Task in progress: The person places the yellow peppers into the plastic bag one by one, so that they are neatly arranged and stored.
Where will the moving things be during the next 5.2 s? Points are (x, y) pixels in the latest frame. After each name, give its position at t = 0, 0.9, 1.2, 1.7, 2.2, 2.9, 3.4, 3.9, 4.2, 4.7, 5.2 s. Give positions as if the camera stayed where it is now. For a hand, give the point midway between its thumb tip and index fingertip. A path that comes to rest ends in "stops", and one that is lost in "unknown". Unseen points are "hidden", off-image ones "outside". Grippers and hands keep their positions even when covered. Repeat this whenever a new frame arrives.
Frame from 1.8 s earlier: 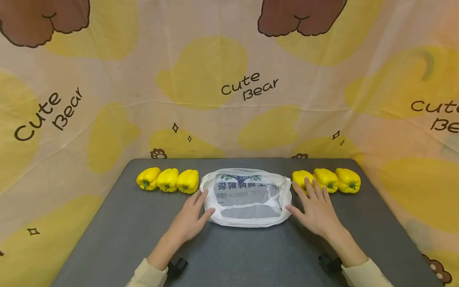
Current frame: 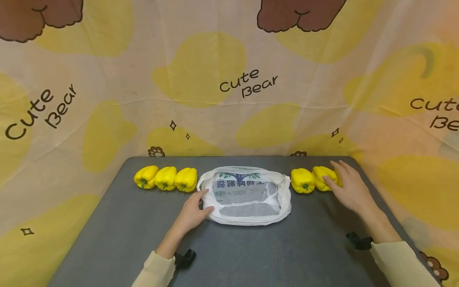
yellow bell pepper: (349, 178) (349, 178) (346, 178) (345, 178) (347, 176) (347, 167) (333, 163) (316, 164) (305, 164) (290, 165) (275, 166)
right hand: (325, 170) (343, 166) (345, 168) (344, 171) (346, 169) (347, 160) (334, 158) (316, 159) (304, 160) (288, 161) (272, 162)

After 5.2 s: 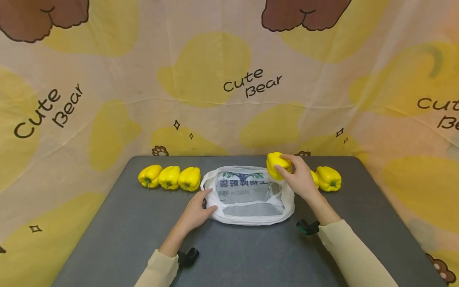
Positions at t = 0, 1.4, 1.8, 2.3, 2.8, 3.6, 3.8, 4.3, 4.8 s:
yellow bell pepper: (278, 166) (245, 175) (238, 178) (231, 179) stops
right hand: (276, 162) (241, 171) (234, 172) (226, 173) (224, 175) (234, 173) (237, 173) (252, 171) (266, 171)

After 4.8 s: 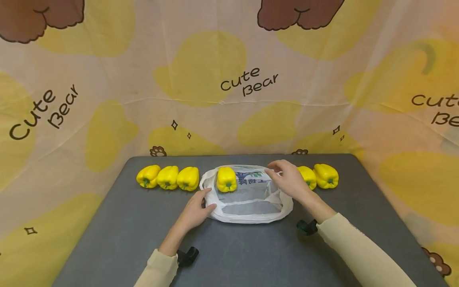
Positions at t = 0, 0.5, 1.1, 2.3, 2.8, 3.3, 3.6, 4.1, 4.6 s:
yellow bell pepper: (326, 176) (326, 176) (326, 176) (326, 176) (324, 176) (324, 176) (324, 175) (326, 167) (324, 160)
right hand: (264, 169) (281, 168) (303, 164) (327, 163) (325, 169) (324, 170) (325, 169) (328, 161) (327, 155)

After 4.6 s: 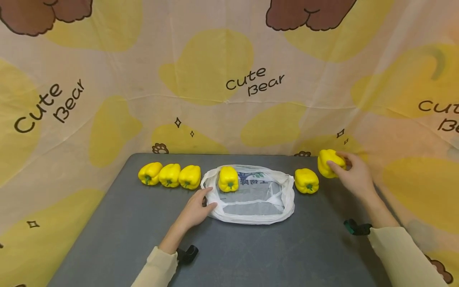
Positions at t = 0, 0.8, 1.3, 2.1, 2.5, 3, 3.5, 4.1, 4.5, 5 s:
yellow bell pepper: (331, 163) (308, 160) (293, 163) (272, 164) (264, 166) (257, 169) (252, 174) (249, 178) stops
right hand: (331, 158) (308, 156) (291, 158) (269, 160) (261, 161) (254, 164) (249, 168) (246, 170) (245, 171) (249, 170)

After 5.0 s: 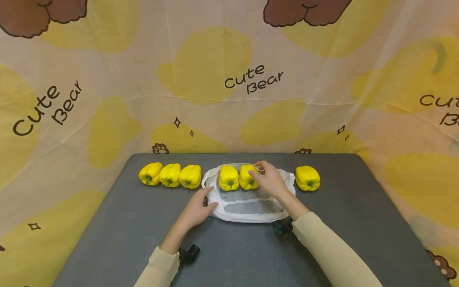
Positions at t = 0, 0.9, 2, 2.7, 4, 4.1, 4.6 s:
yellow bell pepper: (308, 179) (308, 179) (308, 179) (306, 178) (306, 174) (306, 173) (302, 167)
right hand: (249, 168) (270, 167) (305, 166) (306, 172) (307, 168) (306, 168) (303, 162)

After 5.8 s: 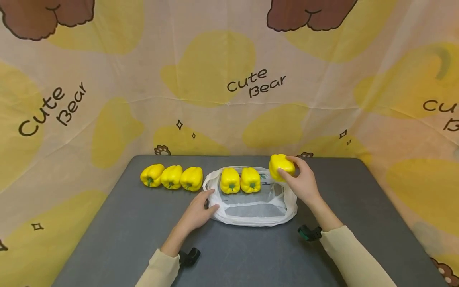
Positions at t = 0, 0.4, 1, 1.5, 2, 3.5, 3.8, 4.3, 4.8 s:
yellow bell pepper: (282, 167) (273, 172) (271, 178) stops
right hand: (281, 164) (271, 169) (269, 173) (266, 175) (268, 177) (291, 184) (289, 187) (287, 190) (284, 192)

